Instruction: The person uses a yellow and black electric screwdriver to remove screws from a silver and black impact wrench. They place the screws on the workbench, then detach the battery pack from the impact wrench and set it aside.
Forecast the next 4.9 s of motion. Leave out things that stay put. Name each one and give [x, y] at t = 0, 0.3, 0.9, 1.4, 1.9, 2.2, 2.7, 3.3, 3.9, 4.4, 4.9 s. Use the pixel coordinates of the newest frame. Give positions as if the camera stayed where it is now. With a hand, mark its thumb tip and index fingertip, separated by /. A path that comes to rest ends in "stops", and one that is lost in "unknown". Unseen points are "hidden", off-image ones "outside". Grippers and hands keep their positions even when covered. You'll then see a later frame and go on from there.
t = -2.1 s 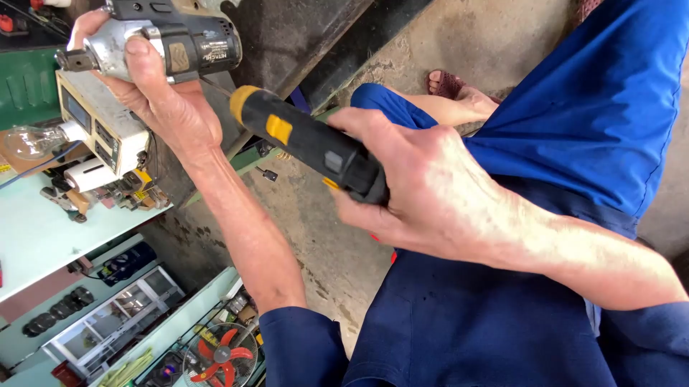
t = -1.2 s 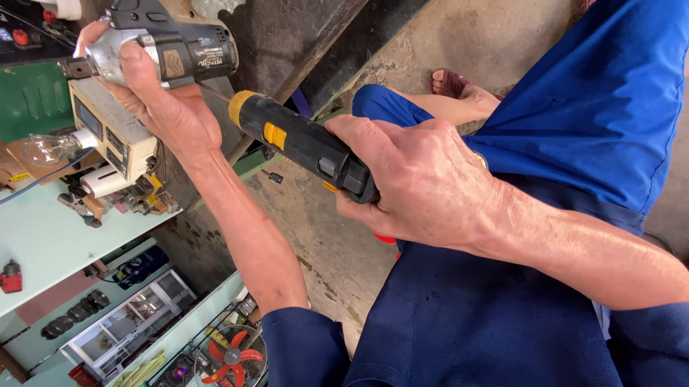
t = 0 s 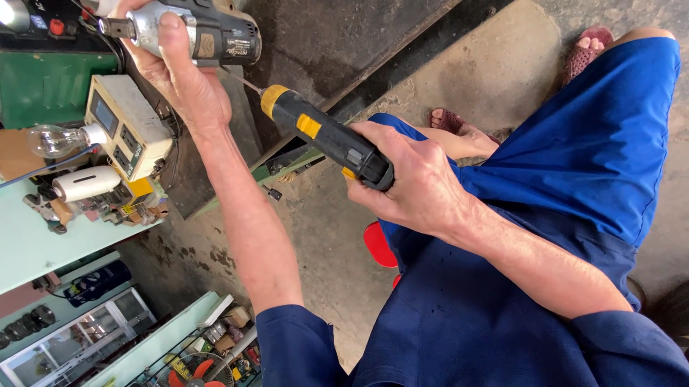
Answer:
yellow and black electric screwdriver: [325, 134] [350, 137] [352, 127] [349, 113] [339, 114] [329, 126] [319, 122] [322, 122] [319, 128] [326, 128] [319, 123]
silver and black impact wrench: [189, 33] [193, 36] [184, 30] [188, 34] [191, 28] [191, 28] [177, 29] [179, 27] [189, 31] [204, 26] [179, 32]
left hand: [170, 44]/[119, 28] [170, 42]/[124, 17] [155, 33]/[127, 3] [160, 48]/[123, 36] [163, 25]/outside [158, 28]/outside [146, 38]/outside [147, 22]/outside [160, 30]/[137, 2] [172, 25]/[165, 2] [151, 53]/[117, 9]
right hand: [358, 174]/[353, 131] [376, 168]/[375, 132] [376, 160]/[378, 121] [364, 151]/[375, 114] [364, 154]/[366, 111] [355, 171]/[357, 127] [347, 174]/[350, 115] [352, 173]/[354, 125] [362, 149]/[346, 133] [379, 157]/[353, 124] [367, 147]/[344, 126]

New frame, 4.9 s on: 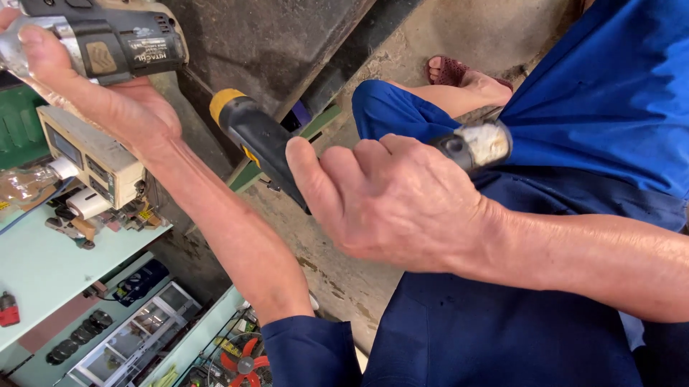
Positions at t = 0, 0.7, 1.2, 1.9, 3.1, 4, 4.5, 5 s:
yellow and black electric screwdriver: [269, 148] [275, 134] [283, 136] [292, 136] [287, 97] [291, 104] [297, 103] [293, 97]
silver and black impact wrench: [90, 45] [89, 43] [84, 34] [82, 31] [77, 24] [81, 23] [80, 24] [76, 26]
left hand: [54, 87]/[9, 31] [50, 76]/[6, 26] [34, 51]/[9, 9] [36, 50]/outside [45, 39]/[1, 3] [41, 36]/[1, 5] [45, 34]/[6, 8] [40, 37]/[6, 13]
right hand: [338, 165]/[303, 144] [348, 179]/[320, 119] [339, 180]/[326, 124] [344, 182]/[332, 123] [331, 153]/[329, 79] [334, 165]/[335, 89] [348, 156]/[340, 89] [340, 150]/[334, 88]

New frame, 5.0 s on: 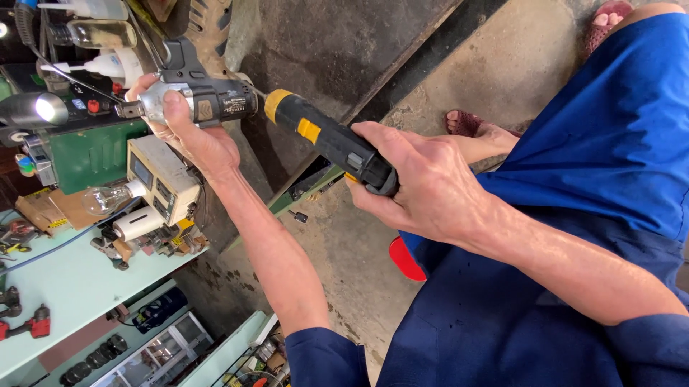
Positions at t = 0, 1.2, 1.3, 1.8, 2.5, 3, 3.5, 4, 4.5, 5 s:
yellow and black electric screwdriver: [328, 138] [314, 135] [315, 136] [320, 139] [306, 151] [308, 140] [297, 148] [302, 149] [307, 150] [341, 131]
left hand: [171, 96]/[154, 81] [174, 99]/[155, 86] [175, 99]/[153, 84] [177, 101]/[156, 90] [183, 104]/[165, 83] [186, 104]/[166, 84] stops
right hand: [359, 177]/[357, 132] [352, 181]/[347, 124] [352, 179]/[347, 124] [361, 175]/[352, 130] [343, 179]/[336, 140] [339, 179]/[337, 132] [348, 183]/[330, 132] [349, 188]/[334, 137] [356, 187]/[337, 141] [374, 166]/[365, 121]

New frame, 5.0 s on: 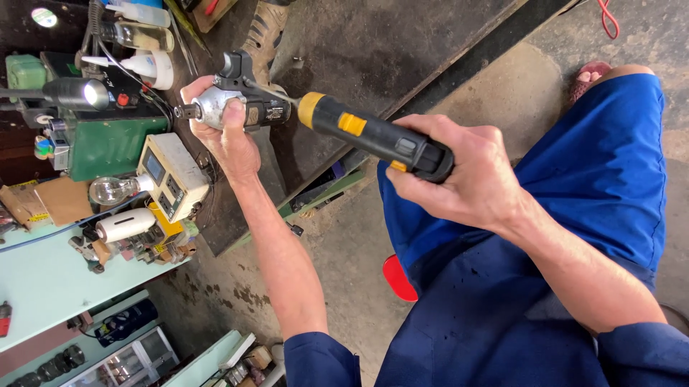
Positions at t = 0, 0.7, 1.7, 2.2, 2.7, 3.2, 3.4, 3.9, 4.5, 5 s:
yellow and black electric screwdriver: [371, 133] [388, 113] [410, 134] [410, 143] [442, 109] [403, 109] [375, 110] [367, 114] [361, 120] [365, 120]
left hand: [234, 101]/[216, 83] [236, 104]/[217, 84] [241, 102]/[209, 77] [254, 95]/[271, 92] [281, 77]/[275, 54] [260, 92]/[214, 85] [269, 88]/[224, 84] [274, 91]/[228, 87] stops
right hand: [397, 166]/[394, 126] [413, 147]/[410, 110] [430, 173]/[437, 134] [433, 175]/[430, 144] [458, 144]/[463, 118] [420, 150]/[428, 118] [393, 149]/[399, 115] [386, 153]/[396, 105] [386, 158]/[390, 113] [388, 162]/[395, 115]

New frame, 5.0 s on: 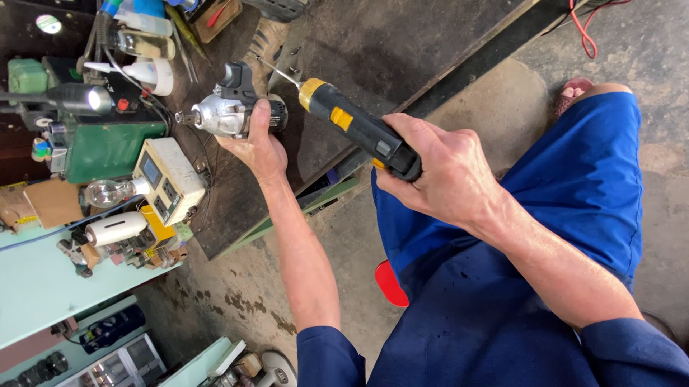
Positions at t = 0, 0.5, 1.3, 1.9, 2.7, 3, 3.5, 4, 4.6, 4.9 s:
yellow and black electric screwdriver: [356, 126] [370, 129] [377, 116] [370, 112] [376, 117] [376, 117] [409, 86] [411, 78] [404, 88] [405, 89]
right hand: [378, 166]/[385, 122] [385, 165]/[394, 124] [394, 151]/[401, 116] [391, 152]/[396, 111] [394, 157]/[400, 114] [395, 156]/[401, 117] [422, 126]/[436, 88] [425, 118]/[439, 82] [424, 133]/[431, 90] [425, 134]/[433, 91]

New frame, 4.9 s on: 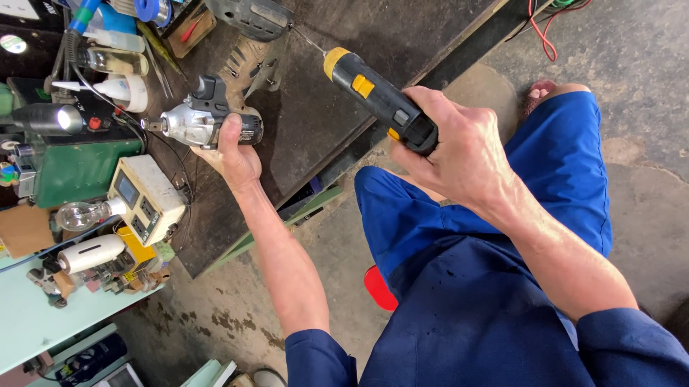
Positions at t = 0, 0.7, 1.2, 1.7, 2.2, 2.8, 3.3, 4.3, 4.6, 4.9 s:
yellow and black electric screwdriver: [378, 97] [383, 104] [383, 129] [357, 112] [349, 87] [348, 90] [348, 87] [354, 94] [353, 94] [358, 92]
silver and black impact wrench: [216, 104] [215, 106] [221, 104] [220, 104] [225, 104] [224, 104] [220, 106] [207, 113] [229, 101] [247, 90]
left hand: [238, 115]/[194, 101] [238, 115]/[193, 104] [239, 119]/[186, 109] [241, 119]/[194, 108] [245, 121]/[190, 112] [247, 124]/[188, 114] [235, 138]/[169, 115] [273, 18]/outside [279, 17]/outside [276, 16]/outside
right hand: [400, 138]/[404, 97] [402, 145]/[406, 103] [406, 167]/[410, 126] [377, 153]/[388, 110] [373, 130]/[378, 88] [381, 129]/[374, 81] [378, 132]/[382, 80] [383, 137]/[385, 96] [378, 135]/[385, 95] [387, 137]/[394, 94]

